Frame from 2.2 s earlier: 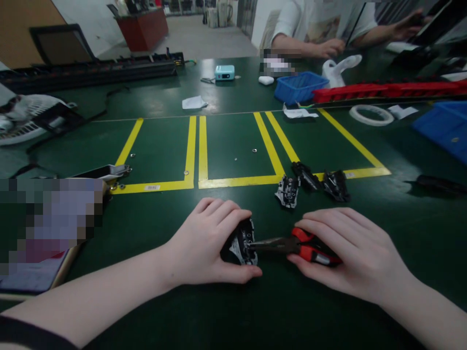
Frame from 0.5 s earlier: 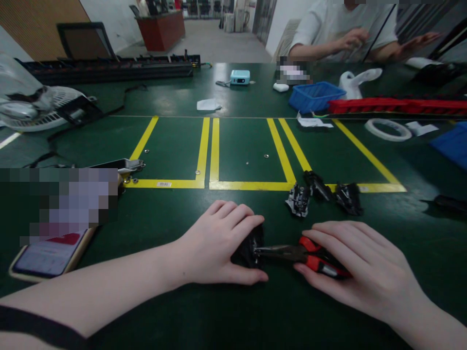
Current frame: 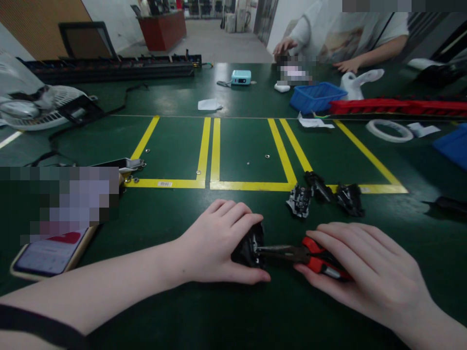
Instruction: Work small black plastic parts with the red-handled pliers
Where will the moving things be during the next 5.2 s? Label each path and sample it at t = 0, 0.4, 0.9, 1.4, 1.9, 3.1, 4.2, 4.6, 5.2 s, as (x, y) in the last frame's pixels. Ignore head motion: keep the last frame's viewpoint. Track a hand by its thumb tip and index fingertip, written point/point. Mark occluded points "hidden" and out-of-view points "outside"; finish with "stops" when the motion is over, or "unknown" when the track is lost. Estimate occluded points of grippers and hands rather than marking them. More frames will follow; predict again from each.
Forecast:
right hand: (305, 256)/(308, 236) (303, 253)/(306, 234) (304, 253)/(307, 236) (303, 254)/(306, 235) (301, 254)/(304, 233) (306, 255)/(308, 233) (300, 258)/(296, 232) stops

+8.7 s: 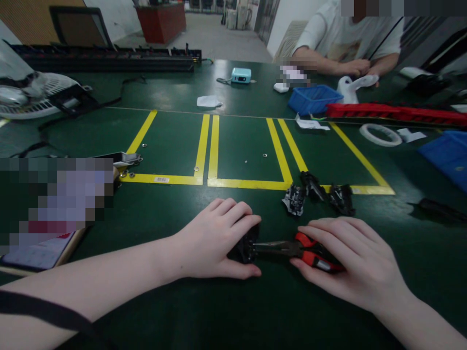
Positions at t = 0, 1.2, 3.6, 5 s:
red-handled pliers: (300, 250) (302, 252) hidden (304, 232)
black plastic part: (245, 246) (245, 249) (253, 225) (251, 226)
left hand: (262, 273)/(263, 219) (266, 282)/(263, 223) (248, 234)/(249, 228) (246, 235)/(248, 228)

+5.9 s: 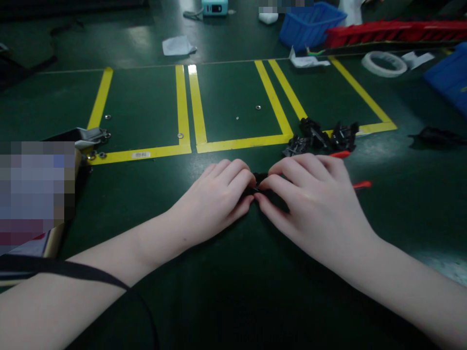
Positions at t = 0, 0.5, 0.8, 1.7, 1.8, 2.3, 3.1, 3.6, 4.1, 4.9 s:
black plastic part: (253, 185) (254, 188) (253, 188) (252, 191) (252, 191) (250, 191) (247, 194) (249, 194) stops
left hand: (251, 194)/(252, 188) (250, 196)/(254, 190) (249, 196)/(255, 189) (252, 199)/(261, 183) (252, 199)/(264, 183) (253, 200)/(265, 183) (254, 201)/(264, 185) (255, 203)/(264, 186) (255, 202)/(264, 187) (255, 199)/(264, 178)
right hand: (261, 191)/(265, 190) (262, 188)/(262, 189) (262, 189)/(260, 188) (267, 193)/(264, 197) (268, 193)/(264, 197) (265, 195)/(261, 198) (260, 195)/(255, 196) (263, 195)/(261, 198) (262, 197)/(260, 199) (261, 197)/(254, 195)

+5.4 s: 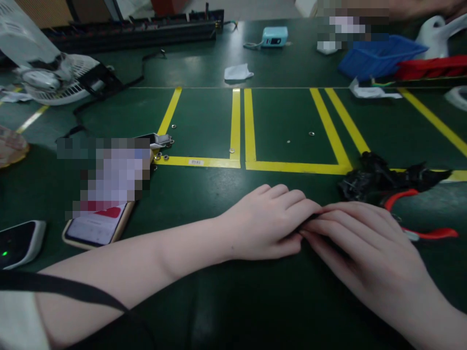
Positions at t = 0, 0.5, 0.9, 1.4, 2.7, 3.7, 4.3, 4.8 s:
red-handled pliers: (394, 222) (394, 222) (379, 229) (404, 250) outside (380, 284) (391, 288) (391, 288)
black plastic part: (301, 227) (307, 230) (322, 227) (323, 229) (318, 232) (296, 207) (294, 206) (289, 203)
left hand: (303, 232)/(317, 213) (307, 238)/(318, 219) (306, 235)/(322, 225) (303, 233)/(314, 232) (303, 227)/(310, 229) (287, 208)/(292, 203) (285, 209)/(285, 207) (281, 205)/(281, 204)
right hand: (311, 235)/(301, 230) (322, 235)/(318, 226) (372, 243)/(381, 196) (384, 258)/(404, 224) (374, 321)/(399, 292) (348, 275)/(362, 248) outside outside

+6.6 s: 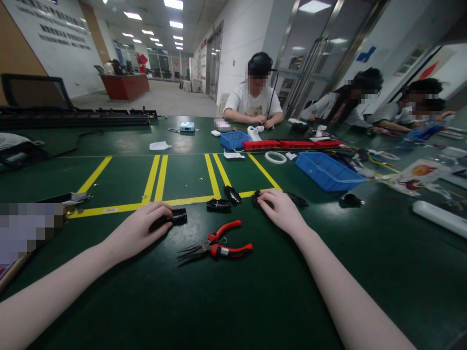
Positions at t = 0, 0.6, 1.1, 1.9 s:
black plastic part: (259, 198) (268, 198) (271, 200) (276, 191)
right hand: (259, 200)/(257, 203) (264, 199)/(264, 197) (270, 201)/(268, 198) (281, 193)/(271, 188)

